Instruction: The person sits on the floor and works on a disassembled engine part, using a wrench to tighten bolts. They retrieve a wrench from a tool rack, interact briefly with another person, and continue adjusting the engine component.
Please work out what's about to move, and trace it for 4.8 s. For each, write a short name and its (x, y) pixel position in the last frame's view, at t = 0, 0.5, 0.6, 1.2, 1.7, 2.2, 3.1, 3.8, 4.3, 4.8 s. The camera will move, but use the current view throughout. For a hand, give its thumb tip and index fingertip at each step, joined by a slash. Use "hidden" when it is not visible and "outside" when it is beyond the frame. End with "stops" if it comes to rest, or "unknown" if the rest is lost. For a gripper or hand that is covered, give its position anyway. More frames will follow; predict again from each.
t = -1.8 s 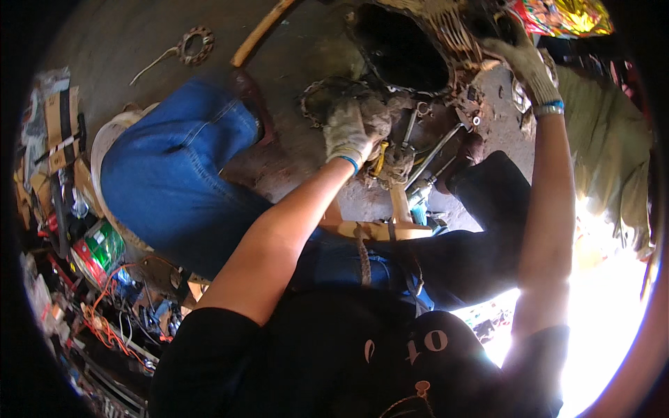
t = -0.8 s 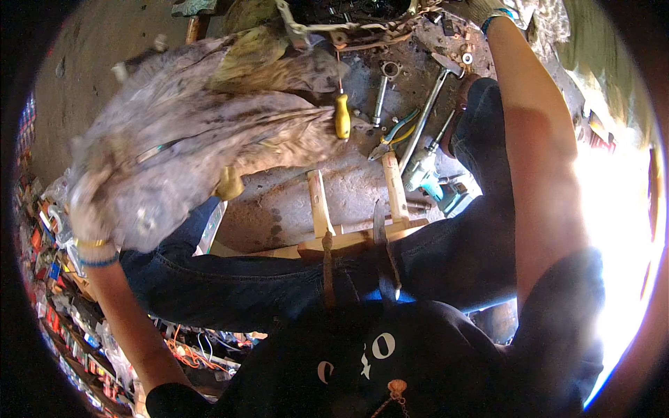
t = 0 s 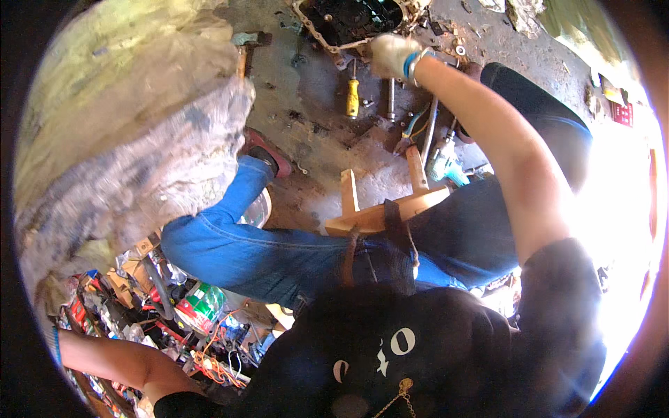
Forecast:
grimy metal engine block: (358, 19) (358, 19) (358, 19) (358, 19) (358, 19) (359, 24) (320, 23) (278, 88) (297, 140) (301, 125)
dirty grey and olive rag: (136, 136) (255, 125) (293, 107) (302, 114) (337, 163) stops
slim metal wrench: hidden hidden hidden hidden hidden outside outside (272, 42) (297, 120) (318, 122)
left hand: (70, 234)/(70, 223) (175, 157)/(179, 145) (264, 141)/(268, 138) (371, 180)/(363, 162) (325, 20)/(315, 8) (318, 1)/outside (272, 82)/(255, 66) (232, 73)/(225, 67) (263, 105)/(263, 88) (248, 86)/(259, 80)
right hand: (385, 69)/(385, 67) (384, 146)/(382, 144) (380, 145)/(379, 142) (404, 120)/(405, 120) (452, 74)/(452, 71) (438, 8)/(432, 7) outside (297, 64)/(284, 46) (323, 137)/(311, 117) (339, 131)/(334, 150)

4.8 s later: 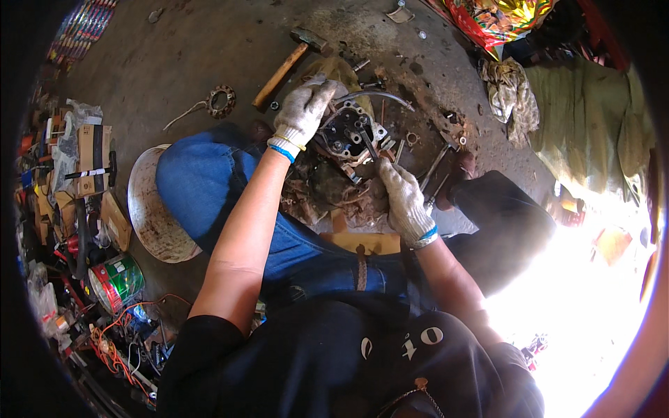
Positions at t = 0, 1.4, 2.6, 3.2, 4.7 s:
slim metal wrench: (369, 145) (377, 127) (376, 133) (370, 151) (367, 131)
right hand: (386, 159)/(367, 173) (399, 133)/(394, 123) (404, 134)/(387, 127) (376, 159)/(370, 166) (373, 139)/(382, 142)

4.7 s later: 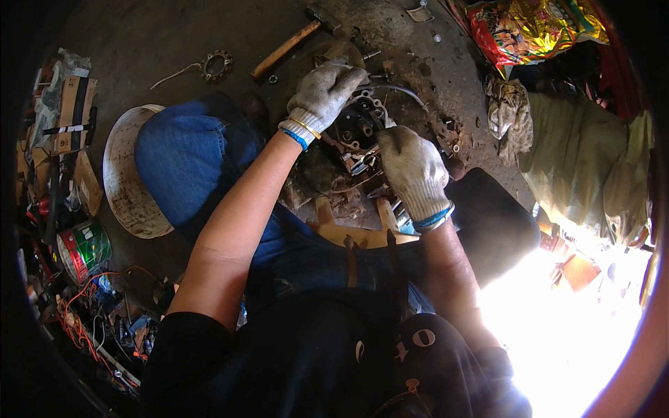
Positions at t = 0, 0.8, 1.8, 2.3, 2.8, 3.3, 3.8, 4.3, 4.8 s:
slim metal wrench: (377, 124) (374, 126) (371, 138) (353, 136) (357, 129) (348, 126) (349, 132) (342, 128) (345, 120)
left hand: (362, 74)/(356, 77) (367, 79)/(361, 79) (363, 80)/(360, 75) (361, 79)/(356, 77) (360, 78)/(355, 75) (359, 83)/(355, 79) (361, 88)/(356, 81) (359, 84)/(352, 76) (354, 73)/(346, 71)
right hand: (384, 134)/(390, 139) (390, 160)/(396, 147) (361, 163)/(355, 157) (345, 155)/(337, 157) (344, 151)/(334, 154) (316, 157)/(311, 155) (324, 155)/(322, 163) (325, 144)/(313, 150) (327, 139)/(314, 144)

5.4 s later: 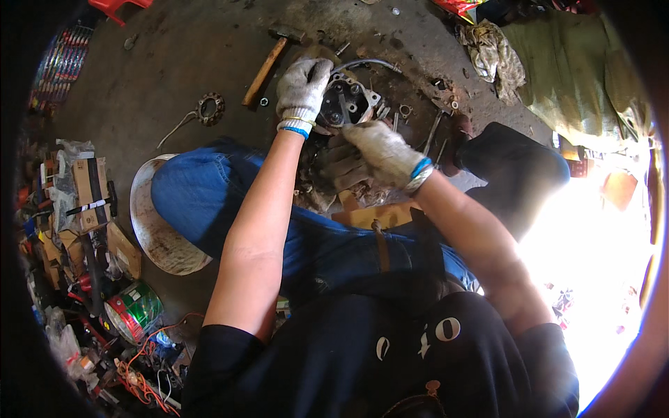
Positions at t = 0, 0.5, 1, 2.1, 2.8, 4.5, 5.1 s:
grimy metal engine block: (346, 111) (347, 114) (346, 123) (347, 117) (347, 119) (342, 111) (330, 126)
slim metal wrench: (344, 109) (353, 115) (364, 106) (340, 125) (350, 121) hidden hidden
left hand: (329, 65)/(322, 68) (331, 68)/(326, 66) (333, 72)/(327, 68) (331, 75)/(326, 68) (333, 74)/(327, 70) (306, 51)/(284, 44) (290, 86)/(258, 75)
right hand: (342, 148)/(338, 141) (358, 132)/(356, 144) (384, 115)/(383, 126) (348, 148)/(343, 154) (354, 144)/(349, 154) (382, 175)/(385, 168) (377, 118)/(374, 120)

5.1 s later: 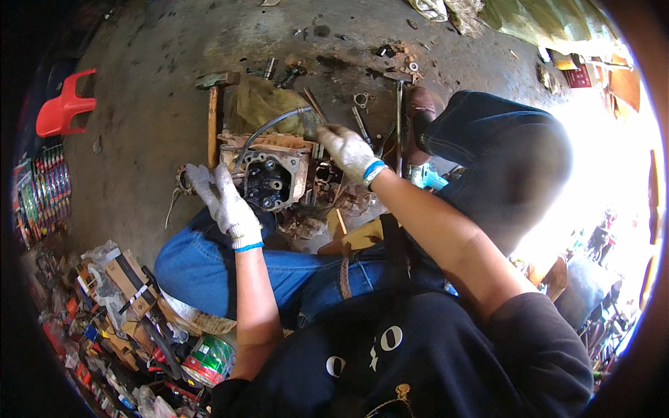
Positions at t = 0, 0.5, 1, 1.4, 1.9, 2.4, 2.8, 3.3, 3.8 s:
grimy metal engine block: (275, 176) (275, 169) (279, 168) (280, 157) (283, 156) (286, 158) (280, 158) stops
left hand: (216, 167)/(191, 165) (229, 140)/(225, 138) (239, 146)/(234, 145) (221, 136)/(220, 131) (216, 135)/(222, 125) (213, 136)/(214, 129) (209, 137)/(216, 128) (213, 134)/(223, 123) (216, 132)/(225, 126)
right hand: (324, 135)/(328, 132) (324, 155)/(320, 135) (368, 141)/(375, 139) (373, 148)/(368, 147) (376, 149)/(369, 145) (379, 144)/(377, 140) (389, 153)/(388, 147) (364, 156)/(366, 159) (342, 142)/(348, 144)

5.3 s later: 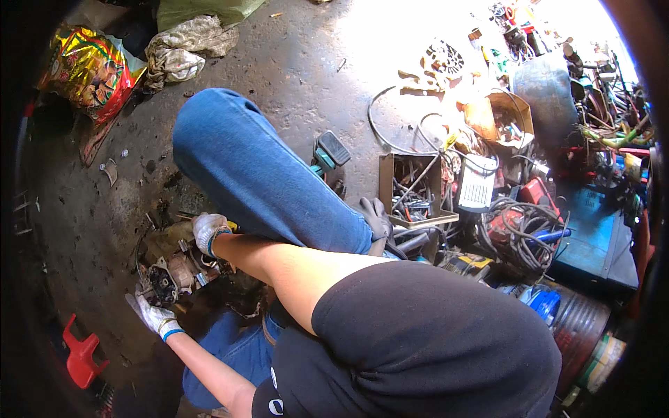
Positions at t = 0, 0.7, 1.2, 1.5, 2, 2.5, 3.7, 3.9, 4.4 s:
grimy metal engine block: (176, 274) (189, 242) (177, 192) (154, 180) (152, 168) (154, 166) (170, 196) stops
dirty grey and olive rag: (262, 288) (262, 288) (262, 288) (262, 288) (262, 288) (262, 288) (202, 256) (208, 258) (223, 253)
left hand: (135, 290)/(129, 290) (146, 273)/(150, 268) (131, 257)/(136, 251) (129, 249)/(134, 244) (127, 237)/(127, 233) (127, 234)/(128, 228) (209, 283)/(207, 272) (217, 300)/(216, 289) (211, 296)/(202, 283)
right hand: (202, 239)/(200, 229) (222, 222)/(225, 216) (212, 197)/(207, 192) (181, 197)/(173, 186) (178, 223)/(171, 212) (177, 223)/(168, 208) (171, 211)/(160, 204) (172, 190)/(160, 174) (194, 193)/(196, 182)

